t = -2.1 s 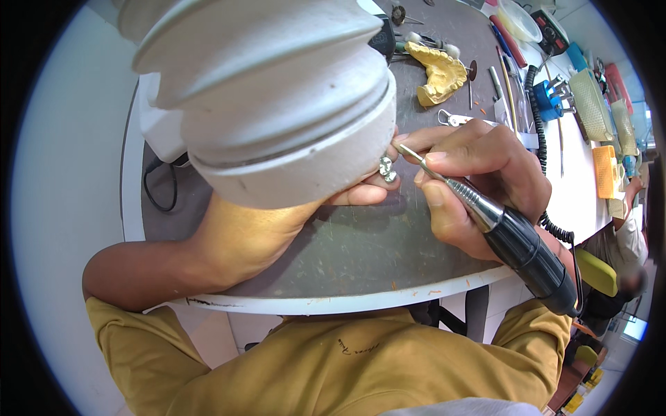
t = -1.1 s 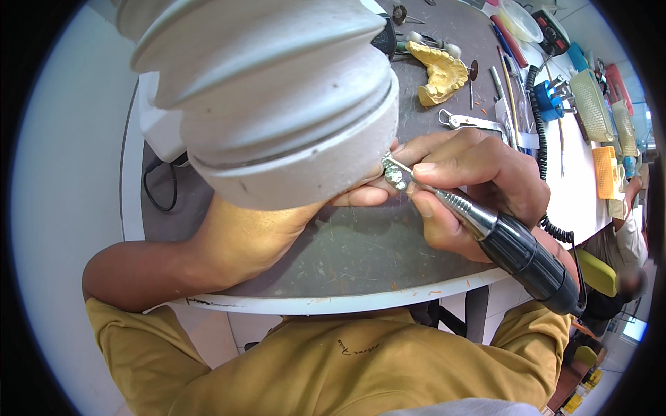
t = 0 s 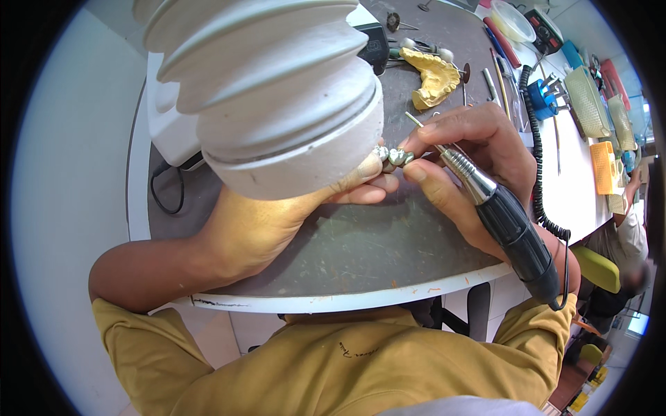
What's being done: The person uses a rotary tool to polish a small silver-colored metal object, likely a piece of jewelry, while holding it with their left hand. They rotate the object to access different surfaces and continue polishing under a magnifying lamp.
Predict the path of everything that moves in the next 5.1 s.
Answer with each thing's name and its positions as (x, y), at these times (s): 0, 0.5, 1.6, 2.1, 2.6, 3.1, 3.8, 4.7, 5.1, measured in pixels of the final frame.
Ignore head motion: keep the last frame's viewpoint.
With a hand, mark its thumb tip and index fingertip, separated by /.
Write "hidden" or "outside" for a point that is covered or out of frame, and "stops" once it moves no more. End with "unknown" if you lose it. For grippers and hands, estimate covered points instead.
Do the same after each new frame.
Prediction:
small silver dental bridge: (393, 156) (393, 157) (395, 160) (395, 161) (383, 170) (381, 183) (383, 180) (371, 156) (382, 211)
black and silver rotary handpiece: (499, 208) (500, 202) (501, 202) (499, 205) (506, 232) (494, 226) (491, 222) (550, 175) (602, 191)
left hand: (362, 155)/(373, 145) (355, 145)/(372, 139) (367, 169)/(377, 146) (362, 164)/(373, 143) (349, 149)/(372, 138) (350, 161)/(369, 148) (351, 161)/(367, 149) (365, 163)/(376, 143) (391, 204)/(391, 196)
right hand: (417, 172)/(428, 135) (422, 162)/(428, 127) (422, 169)/(431, 125) (419, 175)/(429, 131) (425, 190)/(438, 173) (409, 192)/(427, 174) (410, 192)/(426, 173) (484, 131)/(482, 120) (569, 181)/(563, 183)

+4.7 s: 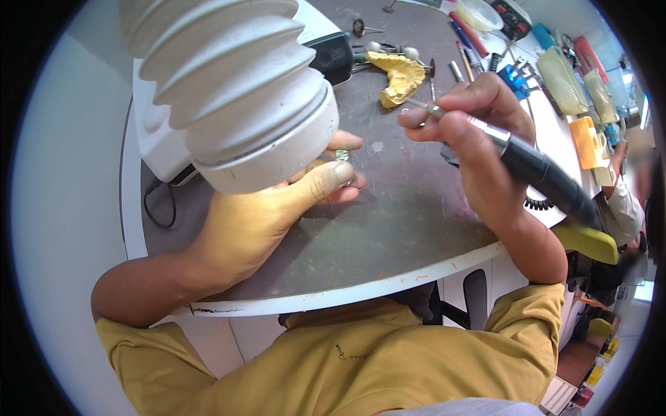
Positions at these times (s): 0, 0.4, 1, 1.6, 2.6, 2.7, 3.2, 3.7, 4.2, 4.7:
small silver dental bridge: (342, 158) (358, 209) (315, 200) (315, 200) (349, 198) (375, 203) (384, 198) (386, 199) (389, 208) (389, 208)
black and silver rotary handpiece: (515, 153) (578, 160) (507, 138) (520, 152) stops
yellow dental arch model: (404, 78) (404, 78) (404, 78) (404, 78) (396, 190) (409, 192) stops
left hand: (336, 165)/(347, 146) (366, 201)/(366, 193) (274, 164)/(296, 98) (265, 151)/(301, 91) (336, 205)/(359, 182) (358, 206)/(386, 186) (364, 202)/(392, 187) (374, 211)/(391, 183) (142, 281)/(111, 263) (135, 324)/(110, 299)
right hand: (446, 120)/(445, 110) (545, 159)/(540, 161) (506, 160)/(516, 141) (535, 181)/(544, 160) (423, 198)/(425, 183) (431, 206)/(432, 182) (452, 220)/(458, 200) (466, 204)/(474, 187) (560, 259)/(569, 255) (520, 182)/(511, 164)

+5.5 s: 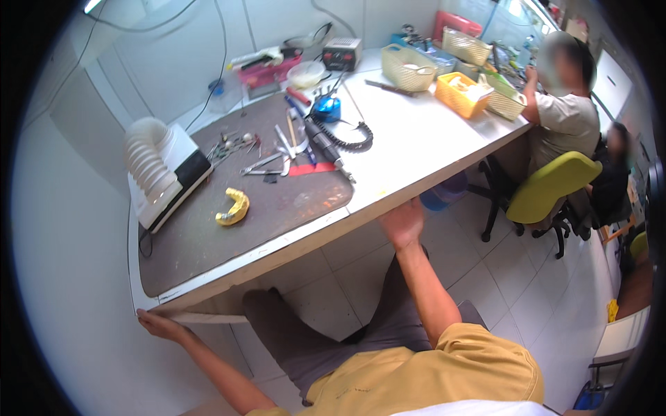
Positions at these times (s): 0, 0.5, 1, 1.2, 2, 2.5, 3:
left hand: (136, 310)/(140, 307) (182, 314)/(179, 313) (288, 337)/(284, 335) (319, 333)/(313, 328) (336, 343)/(334, 338) (314, 388)/(317, 387) (293, 369)/(292, 370)
right hand: (416, 187)/(397, 173) (463, 236)/(438, 226) (491, 294)/(482, 283) (487, 306)/(483, 297) (477, 321)/(481, 310) (427, 277)/(431, 264) (448, 182)/(413, 170)

